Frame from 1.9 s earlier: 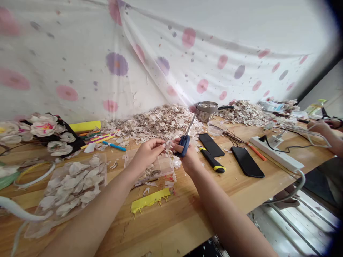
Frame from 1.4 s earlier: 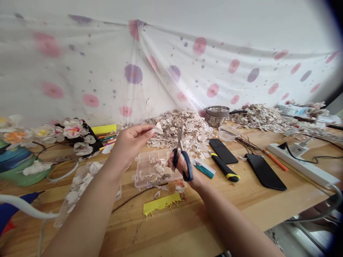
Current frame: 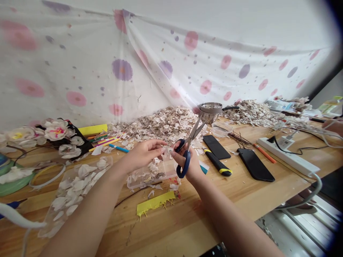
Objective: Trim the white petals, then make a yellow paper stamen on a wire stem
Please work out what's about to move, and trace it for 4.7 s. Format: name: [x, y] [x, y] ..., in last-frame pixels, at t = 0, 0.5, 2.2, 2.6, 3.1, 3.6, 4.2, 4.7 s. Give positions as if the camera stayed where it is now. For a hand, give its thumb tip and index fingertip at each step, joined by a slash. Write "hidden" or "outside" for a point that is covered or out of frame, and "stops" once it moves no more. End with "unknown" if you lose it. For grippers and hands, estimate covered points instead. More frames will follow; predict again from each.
blue-handled scissors: [188, 143] [185, 143] hidden [169, 151] [170, 151] [170, 150] [170, 151] [178, 147]
small white petal: [168, 151] [162, 141] [161, 134] [161, 133] [160, 132] [157, 131] [154, 130] [161, 145]
left hand: [167, 150]/[169, 146] [162, 141]/[161, 142] [158, 136]/[160, 137] [158, 136]/[159, 138] [159, 136]/[159, 137] [159, 135]/[157, 138] [157, 134]/[154, 137] [160, 146]/[160, 147]
right hand: [170, 153]/[175, 148] [174, 146]/[172, 151] unknown

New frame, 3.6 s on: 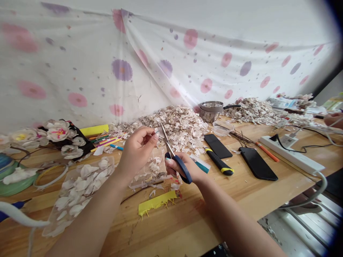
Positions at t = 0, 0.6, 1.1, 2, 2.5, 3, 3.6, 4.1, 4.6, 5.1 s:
blue-handled scissors: [170, 150] [171, 151] [179, 147] [190, 143] [203, 143] [180, 147] [169, 155] stops
small white petal: [157, 131] [154, 130] [161, 145] [174, 153] [162, 139] [158, 133] stops
left hand: [159, 135]/[157, 137] [157, 134]/[154, 137] [160, 146]/[160, 147] [174, 155]/[173, 162] [163, 141]/[161, 150] [158, 136]/[157, 145] [162, 140]/[161, 146] [161, 140]/[158, 147] [161, 139]/[158, 147] [161, 139]/[160, 143]
right hand: [167, 161]/[175, 173] [164, 163]/[178, 171] [173, 152]/[177, 165] [174, 149]/[178, 152] [198, 141]/[187, 147] [176, 160]/[167, 158] [163, 168]/[163, 167] [167, 163]/[167, 168] [165, 164]/[166, 169] [165, 163]/[167, 171]

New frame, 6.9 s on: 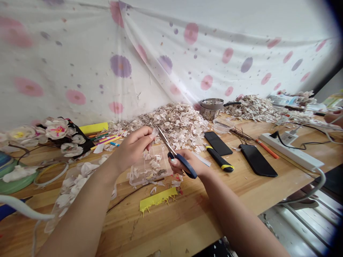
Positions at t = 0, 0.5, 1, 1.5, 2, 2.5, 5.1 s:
blue-handled scissors: [173, 152] [173, 153] [173, 155] [175, 158] [176, 162] [176, 161] [168, 154]
small white petal: [155, 132] [153, 133] [151, 137] [149, 144] [147, 151] [147, 151] [154, 137]
left hand: [155, 134]/[149, 144] [152, 136]/[146, 145] [150, 139]/[143, 147] [147, 145]/[139, 153] [146, 151]/[142, 159] [148, 151]/[142, 157] [155, 138]/[154, 137]
right hand: [168, 164]/[180, 167] [168, 167]/[179, 170] [170, 168]/[181, 169] [175, 170]/[186, 171] [177, 173]/[189, 173] [175, 171]/[189, 172] [166, 164]/[171, 167]

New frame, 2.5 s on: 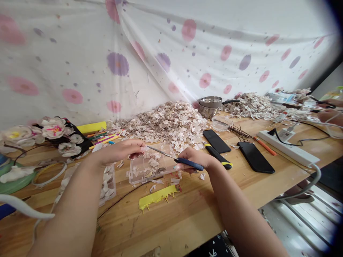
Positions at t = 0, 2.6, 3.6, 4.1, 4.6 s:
blue-handled scissors: [175, 158] [167, 152] [172, 146] [175, 143] [168, 150]
small white petal: [146, 149] [153, 135] [162, 152] [132, 143] [80, 199]
left hand: [146, 149]/[141, 156] [153, 137]/[153, 136] [161, 154]/[161, 157] [130, 142]/[131, 149] [86, 193]/[91, 197]
right hand: [174, 169]/[188, 170] [165, 162]/[170, 165] [164, 159]/[168, 159] [164, 150]/[169, 155] [167, 156]/[175, 160]

